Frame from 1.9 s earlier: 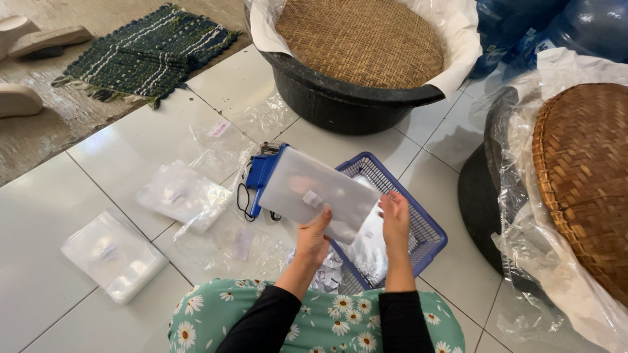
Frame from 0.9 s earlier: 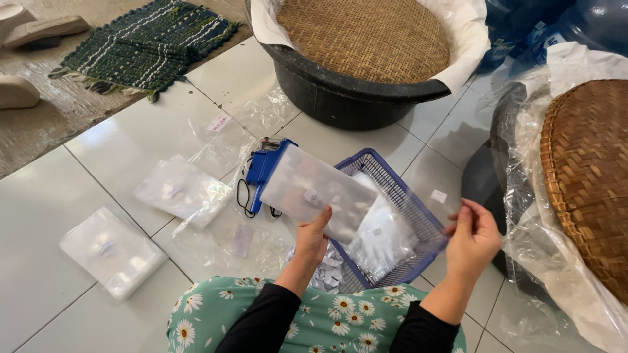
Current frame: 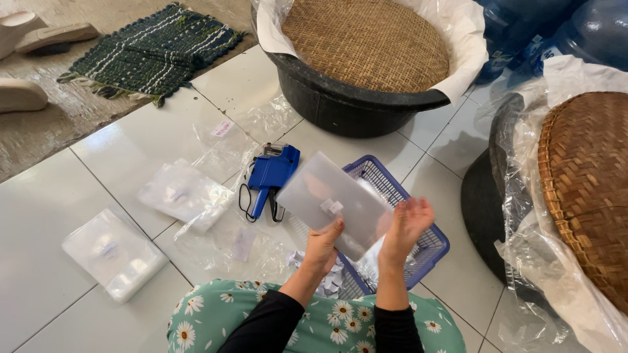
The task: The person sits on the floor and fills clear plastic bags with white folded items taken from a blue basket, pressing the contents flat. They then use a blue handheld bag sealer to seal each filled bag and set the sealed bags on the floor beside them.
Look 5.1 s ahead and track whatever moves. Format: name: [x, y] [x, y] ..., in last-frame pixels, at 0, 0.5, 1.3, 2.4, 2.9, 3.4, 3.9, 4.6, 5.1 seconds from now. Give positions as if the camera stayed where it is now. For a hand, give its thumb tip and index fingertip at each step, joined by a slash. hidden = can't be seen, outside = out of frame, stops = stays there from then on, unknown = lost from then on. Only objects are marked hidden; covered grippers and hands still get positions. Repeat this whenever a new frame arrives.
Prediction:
stack of clear plastic bags: [335, 205] [323, 199] [320, 199] [332, 204] [298, 190] [305, 193] [308, 195] [329, 201] [337, 202]
single clear labeled bag: hidden hidden [438, 212] [341, 205] hidden hidden hidden hidden hidden
single clear labeled bag: hidden hidden hidden hidden hidden [376, 224] [392, 196] [356, 192] [345, 203]
left hand: [341, 223]/[342, 211] [333, 216]/[327, 202] [332, 215]/[324, 202] [342, 222]/[336, 207] [311, 204]/[301, 190] [317, 206]/[307, 193] [321, 208]/[312, 196] [320, 218]/[332, 208] [341, 219]/[339, 208]
right hand: [399, 202]/[415, 197] [390, 204]/[411, 196] [474, 234]/[474, 222] [376, 206]/[402, 199] [359, 228]/[395, 211] [370, 222]/[372, 222] [443, 213]/[438, 208] [385, 214]/[393, 200] [414, 204]/[410, 203]

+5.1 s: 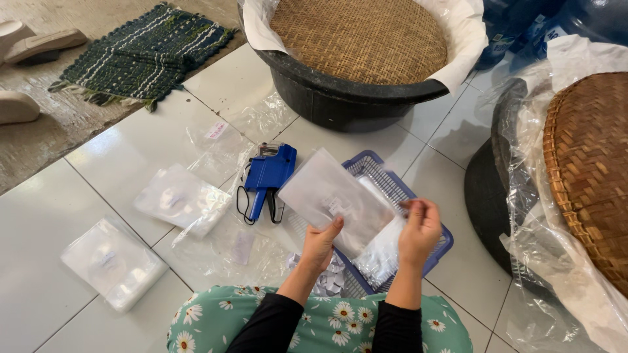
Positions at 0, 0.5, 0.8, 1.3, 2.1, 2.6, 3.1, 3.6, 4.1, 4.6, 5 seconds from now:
stack of clear plastic bags: [335, 202] [335, 203] [325, 198] [326, 209] [312, 200] [319, 196] [350, 207] [340, 198] [335, 199] [337, 201] [348, 200]
single clear labeled bag: hidden hidden hidden hidden [378, 226] [415, 202] [369, 191] [352, 200] hidden hidden hidden
left hand: [340, 219]/[337, 207] [345, 226]/[339, 208] [336, 223]/[332, 204] [342, 229]/[337, 204] [326, 215]/[323, 202] [334, 214]/[330, 202] [350, 231]/[350, 211] [331, 227]/[342, 206] [332, 214]/[336, 200] [346, 225]/[341, 205] [251, 184]/[248, 166]
right hand: [415, 201]/[410, 200] [376, 202]/[395, 201] [355, 219]/[367, 196] [348, 233]/[368, 195] [358, 243]/[404, 216] [427, 205]/[426, 201] [389, 202]/[399, 185] [352, 237]/[346, 218] [379, 216]/[413, 194] [368, 222]/[370, 206] [372, 225]/[372, 208]

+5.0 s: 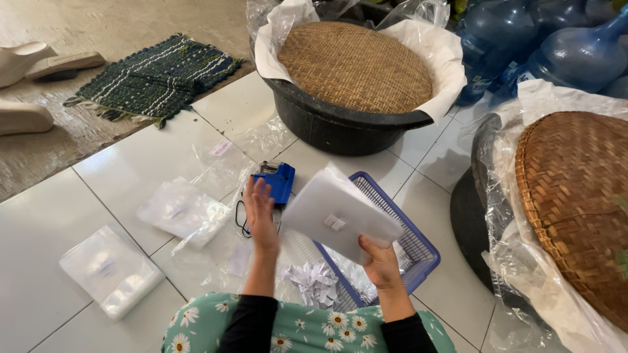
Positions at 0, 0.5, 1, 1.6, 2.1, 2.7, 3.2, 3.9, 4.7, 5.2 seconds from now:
stack of clear plastic bags: [341, 215] [345, 213] [326, 213] [303, 204] [294, 206] [315, 216] [319, 213] [324, 213] [330, 214] [328, 218]
single clear labeled bag: hidden hidden hidden hidden [366, 239] [384, 172] [327, 210] [348, 200] hidden hidden
left hand: [254, 195]/[250, 179] [292, 197]/[263, 188] [326, 224]/[335, 216] [296, 213]/[299, 203] [287, 208]/[291, 199] [308, 212]/[314, 206] [281, 214]/[313, 203] [307, 211]/[319, 206] [328, 226]/[328, 209] [328, 231]/[328, 211]
right hand: [363, 238]/[363, 223] [362, 236]/[367, 224] [350, 234]/[348, 225] [348, 231]/[355, 213] [343, 242]/[349, 241] [390, 222]/[387, 216] [369, 233]/[369, 229] [387, 222]/[382, 212] [354, 236]/[360, 215] [349, 240]/[354, 219]

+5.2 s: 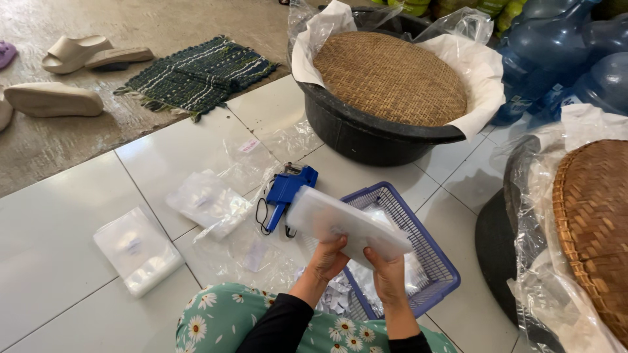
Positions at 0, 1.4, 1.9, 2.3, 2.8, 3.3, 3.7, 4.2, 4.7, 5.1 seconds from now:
stack of clear plastic bags: [347, 226] [325, 213] [338, 226] [343, 225] [349, 230] [352, 231] [370, 256] [344, 220] [366, 221] [351, 221]
single clear labeled bag: hidden [382, 250] [398, 194] [363, 218] [395, 202] [369, 225] hidden hidden hidden hidden
left hand: [346, 238]/[348, 219] [321, 216]/[326, 209] [333, 219]/[339, 219] [304, 215]/[338, 212] [346, 230]/[350, 222] [348, 228]/[352, 222] [366, 249]/[369, 246] [348, 233]/[345, 219] [370, 256]/[370, 239] [355, 237]/[356, 223]
right hand: [366, 250]/[374, 230] [357, 260]/[355, 254] [404, 243]/[404, 228] [358, 255]/[351, 239] [407, 244]/[398, 225] [395, 237]/[418, 215] [389, 241]/[395, 228] [396, 239]/[384, 228] [386, 244]/[374, 233] [390, 243]/[380, 227]

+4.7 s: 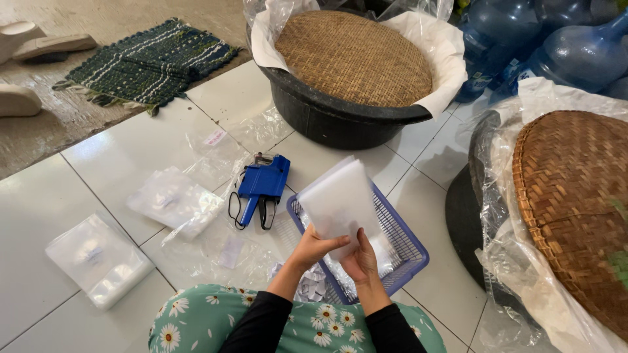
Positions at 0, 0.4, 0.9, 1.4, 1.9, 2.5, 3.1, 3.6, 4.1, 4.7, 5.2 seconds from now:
stack of clear plastic bags: [341, 205] [325, 207] [276, 193] [289, 196] [289, 204] [324, 221] [320, 209] [325, 210] [316, 211] [327, 212] [340, 233]
single clear labeled bag: hidden hidden hidden [353, 234] [370, 225] [348, 228] [326, 256] [309, 291] [366, 182] [375, 195] [390, 199]
left hand: [346, 239]/[345, 222] [331, 222]/[330, 208] [278, 198]/[279, 188] [293, 203]/[290, 192] [297, 205]/[295, 199] [316, 211]/[330, 214] [317, 211]/[326, 208] [331, 223]/[330, 212] [323, 217]/[317, 207] [330, 224]/[329, 213] [330, 220]/[337, 226]
right hand: [361, 226]/[349, 216] [365, 225]/[354, 210] [307, 251]/[335, 210] [336, 250]/[332, 243] [396, 228]/[394, 218] [371, 236]/[361, 233] [363, 237]/[360, 237] [348, 266]/[338, 266] [381, 224]/[377, 208] [379, 216]/[377, 209] [401, 212]/[395, 206]

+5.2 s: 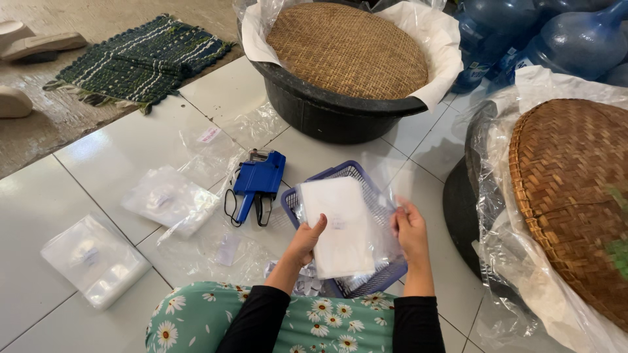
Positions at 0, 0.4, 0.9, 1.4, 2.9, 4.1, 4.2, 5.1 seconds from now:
stack of clear plastic bags: [337, 227] [335, 228] [320, 198] [265, 223] [306, 211] [293, 200] stops
left hand: [326, 214]/[333, 220] [333, 223]/[335, 219] [299, 203]/[292, 187] [246, 223]/[240, 207] [293, 213]/[302, 205] [285, 201]/[295, 196] [285, 202]/[294, 197] [287, 202]/[290, 197]
right hand: [397, 205]/[391, 198] [347, 220]/[350, 207] [316, 218]/[322, 198] [260, 225]/[270, 212] [326, 224]/[325, 206] [315, 253]/[319, 243] [316, 250]/[334, 226] [377, 219]/[388, 205]

